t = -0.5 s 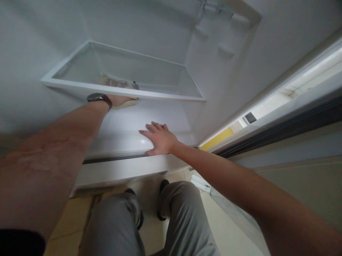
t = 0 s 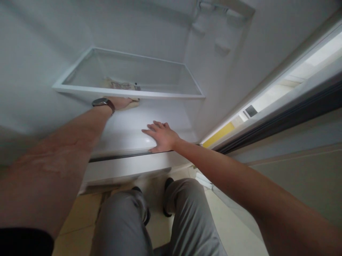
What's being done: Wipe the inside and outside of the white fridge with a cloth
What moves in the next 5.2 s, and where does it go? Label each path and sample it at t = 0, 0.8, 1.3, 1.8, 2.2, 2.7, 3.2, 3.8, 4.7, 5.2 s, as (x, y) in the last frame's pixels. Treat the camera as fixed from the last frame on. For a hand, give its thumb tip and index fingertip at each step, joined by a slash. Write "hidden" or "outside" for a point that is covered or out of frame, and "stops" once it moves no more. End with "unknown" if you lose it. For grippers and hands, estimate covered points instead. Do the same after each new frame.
beige printed cloth: (122, 88) (130, 111) (132, 112) stops
left hand: (138, 100)/(133, 98) (142, 119)/(137, 106) (146, 122)/(140, 109) (147, 123)/(140, 109) unknown
right hand: (150, 152)/(142, 131) (150, 149)/(141, 153) stops

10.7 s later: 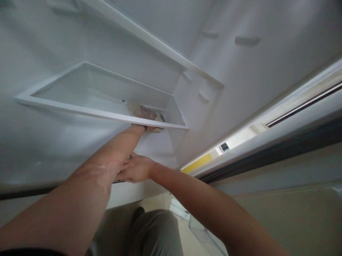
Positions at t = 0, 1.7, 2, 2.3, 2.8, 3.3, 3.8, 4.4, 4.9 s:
beige printed cloth: hidden (158, 124) (155, 116) (158, 127) (146, 132) (98, 130) (90, 137) (94, 131) (94, 131)

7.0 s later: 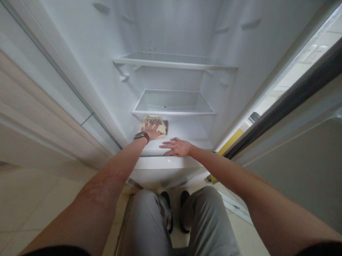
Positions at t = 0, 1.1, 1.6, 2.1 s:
beige printed cloth: (154, 126) hidden (156, 113) (156, 119)

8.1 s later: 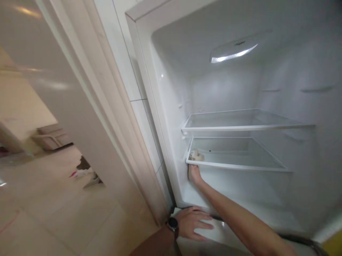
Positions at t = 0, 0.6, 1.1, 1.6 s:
beige printed cloth: (196, 157) (221, 168) (219, 161) (203, 153)
right hand: (189, 162)/(189, 159) (228, 162)/(221, 154) (214, 171)/(207, 157) (193, 151)/(191, 144)

